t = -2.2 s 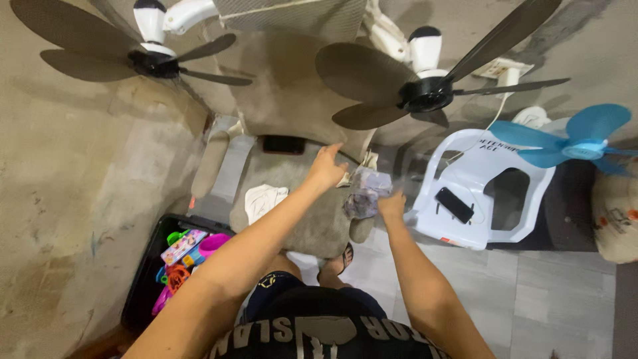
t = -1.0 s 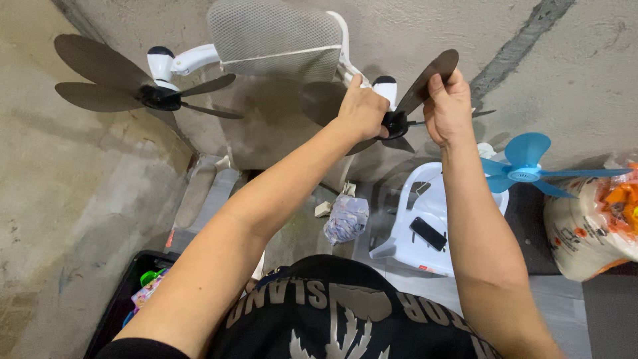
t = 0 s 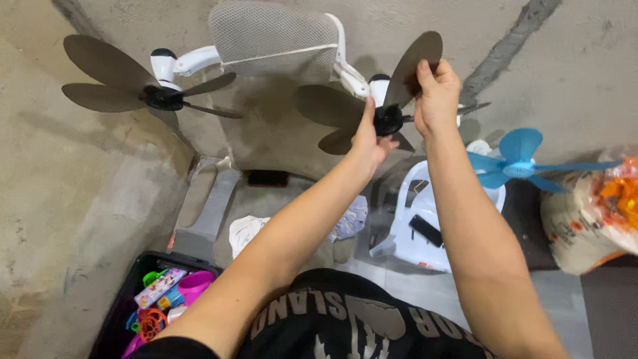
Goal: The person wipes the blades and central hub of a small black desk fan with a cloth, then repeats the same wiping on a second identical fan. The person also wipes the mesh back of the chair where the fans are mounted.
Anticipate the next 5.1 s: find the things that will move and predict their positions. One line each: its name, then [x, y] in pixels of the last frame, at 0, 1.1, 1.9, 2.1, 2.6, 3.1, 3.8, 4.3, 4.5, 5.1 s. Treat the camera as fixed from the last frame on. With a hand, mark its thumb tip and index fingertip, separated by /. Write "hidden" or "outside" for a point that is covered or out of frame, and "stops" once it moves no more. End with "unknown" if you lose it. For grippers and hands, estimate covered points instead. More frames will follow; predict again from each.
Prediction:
small black fan with white motor: [387, 119] [384, 103] [385, 109] [386, 110] [386, 111] [386, 111] [386, 104] [398, 101] [390, 101] [390, 103]
dark translucent fan blade: [413, 68] [398, 49] [401, 52] [413, 50] [415, 50] [410, 50] [408, 61] [410, 60] [417, 54] [412, 45]
left hand: [371, 100]/[380, 116] [375, 90]/[382, 94] [378, 94]/[380, 105] [384, 95]/[380, 105] [386, 94]/[381, 105] [382, 97]/[382, 108] [382, 98]/[367, 110] [398, 117]/[382, 94] [388, 108]/[385, 94] [395, 109]/[382, 79]
right hand: [423, 60]/[422, 59] [424, 45]/[418, 48] [438, 41]/[422, 49] [447, 38]/[429, 39] [452, 36]/[432, 32] [444, 38]/[427, 43] [422, 46]/[422, 35] [431, 38]/[424, 37] [439, 37]/[437, 32] [429, 20]/[432, 9]

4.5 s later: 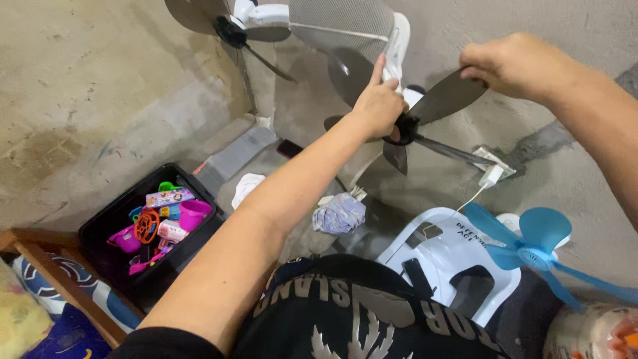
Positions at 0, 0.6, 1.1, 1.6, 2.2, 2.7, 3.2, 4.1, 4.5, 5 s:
small black fan with white motor: [403, 128] [401, 128] [415, 131] [408, 126] [408, 127] [406, 129] [403, 127] [394, 140] [400, 139] [396, 136]
dark translucent fan blade: [448, 96] [448, 85] [454, 78] [453, 74] [458, 73] [461, 71] [461, 71] [453, 97] [473, 101] [466, 92]
left hand: [393, 129]/[397, 116] [396, 131]/[395, 96] [412, 126]/[365, 130] [424, 142]/[358, 103] [413, 141]/[385, 128] [406, 144]/[395, 112] [399, 144]/[391, 123] [387, 158]/[383, 136] [392, 154]/[384, 134] [390, 151]/[386, 136]
right hand: [463, 80]/[464, 75] [460, 59]/[467, 50] [482, 39]/[475, 53] [497, 32]/[482, 49] [488, 63]/[458, 70] [494, 58]/[464, 61] [488, 57]/[462, 63] [487, 79]/[459, 93] [510, 88]/[493, 81] [483, 88]/[461, 88]

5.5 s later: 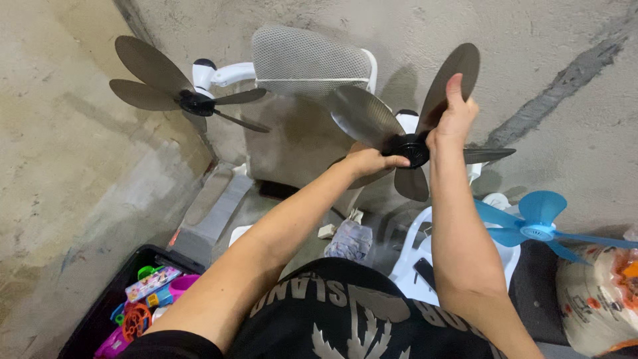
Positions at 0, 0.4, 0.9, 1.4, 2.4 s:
small black fan with white motor: [409, 150] [400, 154] [393, 169] [383, 162] [406, 154]
dark translucent fan blade: [448, 88] [546, 57] [461, 158] [415, 167] [372, 179]
left hand: [406, 165]/[398, 140] [391, 170]/[383, 160] [378, 181]/[361, 143] [397, 193]/[397, 184] [360, 195]/[367, 185]
right hand: [461, 76]/[449, 76] [585, 43]/[557, 24] [447, 163]/[459, 149] [409, 186]/[407, 175] [422, 113]/[416, 115]

